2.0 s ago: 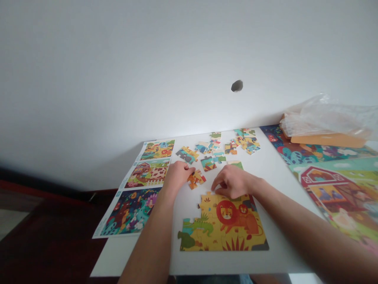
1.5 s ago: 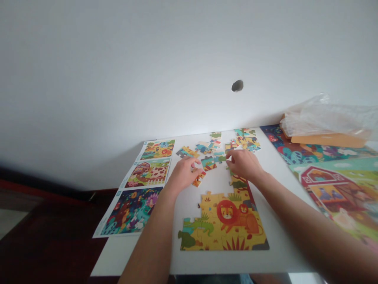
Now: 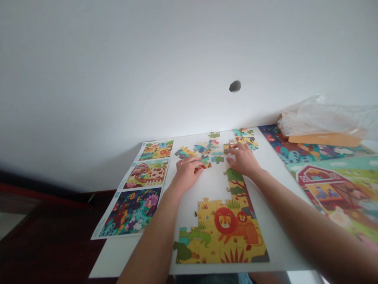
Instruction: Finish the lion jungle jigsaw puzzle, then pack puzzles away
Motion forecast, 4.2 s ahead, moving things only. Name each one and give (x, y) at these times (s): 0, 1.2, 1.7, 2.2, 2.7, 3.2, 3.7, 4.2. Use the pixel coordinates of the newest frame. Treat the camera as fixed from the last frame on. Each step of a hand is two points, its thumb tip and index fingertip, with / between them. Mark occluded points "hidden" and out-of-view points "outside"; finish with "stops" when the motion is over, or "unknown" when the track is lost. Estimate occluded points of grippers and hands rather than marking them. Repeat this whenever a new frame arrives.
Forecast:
yellow puzzle piece with explorer's legs: (252, 144) (252, 144) (248, 145) (245, 145) (225, 148) (200, 152) (189, 151) (187, 151)
left hand: (202, 169)/(205, 166) (197, 165)/(201, 159) (200, 165)/(204, 159) (199, 165)/(203, 159) (204, 158)/(205, 153) (199, 156)/(197, 158) (189, 156)/(186, 152) (186, 156)/(181, 150)
right hand: (229, 157)/(226, 151) (233, 153)/(232, 146) (232, 152)/(233, 149) (240, 151)/(244, 138) (227, 151)/(221, 146) (238, 149)/(235, 144) (234, 148)/(234, 143) (234, 147)/(235, 145)

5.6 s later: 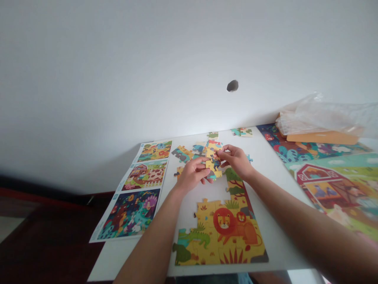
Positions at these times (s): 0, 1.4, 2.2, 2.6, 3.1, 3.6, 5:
yellow puzzle piece with explorer's legs: (214, 166) (213, 170) (213, 171) (214, 172) stops
yellow puzzle piece with explorer's head: (213, 149) (213, 154) (212, 154) (213, 156) stops
left hand: (213, 169)/(212, 161) (213, 165)/(210, 168) (214, 166)/(209, 169) (214, 166)/(208, 171) (214, 169)/(209, 172) (215, 169)/(209, 173) (214, 168)/(211, 169)
right hand: (218, 151)/(221, 154) (217, 156)/(222, 157) (216, 158)/(222, 157) (216, 159)/(222, 158) stops

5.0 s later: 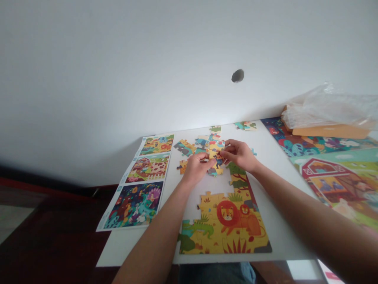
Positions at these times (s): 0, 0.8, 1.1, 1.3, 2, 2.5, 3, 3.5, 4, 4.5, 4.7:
yellow puzzle piece with explorer's legs: (217, 167) (219, 174) (218, 175) (215, 173) (212, 168) (210, 176) (210, 177) (211, 171) stops
yellow puzzle piece with explorer's head: (216, 151) (216, 158) (216, 158) (214, 155) (211, 152) (209, 159) (209, 162) (210, 155) stops
left hand: (217, 161)/(214, 162) (219, 169)/(214, 171) (218, 169)/(214, 171) (214, 167)/(212, 169) (211, 162)/(209, 165) (211, 169)/(206, 172) (210, 170)/(205, 173) (211, 165)/(207, 168) stops
right hand: (220, 154)/(223, 149) (219, 158)/(217, 152) (218, 158)/(215, 151) (219, 155)/(215, 147) (218, 157)/(216, 144) (214, 166)/(211, 151) (216, 163)/(213, 149) (215, 158)/(218, 165) (215, 163)/(220, 169) stops

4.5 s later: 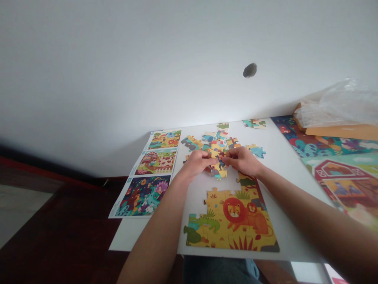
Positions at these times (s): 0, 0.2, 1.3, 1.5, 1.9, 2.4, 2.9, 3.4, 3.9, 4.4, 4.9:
yellow puzzle piece with explorer's legs: (220, 169) (220, 169) (219, 173) (219, 173) (220, 173) (220, 171) (205, 179) (197, 198) (198, 201) (199, 202) (199, 195)
yellow puzzle piece with explorer's head: (218, 151) (218, 151) (217, 155) (217, 156) (218, 157) (217, 155) (204, 162) (196, 180) stops
left hand: (220, 162)/(215, 164) (220, 161)/(214, 164) (220, 165)/(214, 166) (221, 164)/(214, 166) (220, 165)/(213, 167) (219, 166)/(214, 167) (205, 173)/(201, 175) (193, 190)/(186, 190) (192, 204)/(200, 191) (188, 208)/(198, 196) (189, 204)/(197, 195)
right hand: (222, 160)/(229, 167) (223, 160)/(229, 167) (220, 159)/(228, 166) (220, 159)/(228, 166) (220, 158)/(227, 163) (220, 156)/(224, 162) (221, 152)/(221, 160) (219, 155)/(219, 162) stops

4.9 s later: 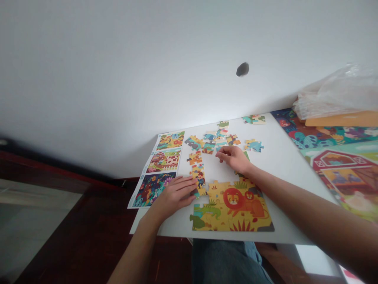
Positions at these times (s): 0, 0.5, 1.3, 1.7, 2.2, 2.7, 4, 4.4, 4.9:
partly assembled lion jungle puzzle: (233, 205) (233, 205) (233, 205) (235, 202) (238, 197) stops
yellow puzzle piece with explorer's legs: (201, 188) (202, 187) (204, 192) (207, 189) (210, 183) stops
yellow puzzle piece with explorer's head: (198, 174) (200, 173) (202, 177) (203, 174) (207, 170) stops
left hand: (193, 196)/(199, 188) (193, 195)/(201, 185) (198, 211)/(204, 196) (203, 215)/(207, 193) (205, 205)/(211, 189) (205, 204)/(212, 194) (212, 151)/(215, 146) (218, 156)/(219, 151) (209, 152)/(212, 147)
right hand: (217, 154)/(219, 159) (214, 166)/(214, 165) (212, 177)/(212, 166) (217, 186)/(211, 163) (219, 181)/(215, 160) (218, 182)/(215, 159) (229, 148)/(228, 141) (234, 145)/(231, 140) (251, 138)/(259, 132)

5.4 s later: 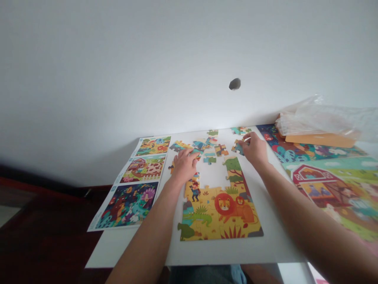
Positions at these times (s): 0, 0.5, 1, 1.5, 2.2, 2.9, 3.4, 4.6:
orange and yellow puzzle piece: (172, 166) (172, 166) (172, 166) (172, 166) (182, 162) (190, 159) (194, 161) hidden
blue elephant puzzle piece: (240, 147) (217, 148) (211, 149) (209, 156) (213, 153) (212, 154) (219, 147) (225, 142)
left hand: (195, 160)/(201, 154) (207, 159)/(206, 148) (204, 157)/(203, 145) (202, 155)/(209, 149) (179, 159)/(181, 155) (193, 158)/(196, 155) (199, 162)/(200, 157) (199, 159)/(199, 148)
right hand: (240, 142)/(244, 139) (221, 148)/(225, 147) (215, 155)/(218, 159) (214, 161)/(212, 151) (218, 156)/(218, 155) (217, 155)/(219, 157) (225, 148)/(226, 150) (231, 143)/(231, 144)

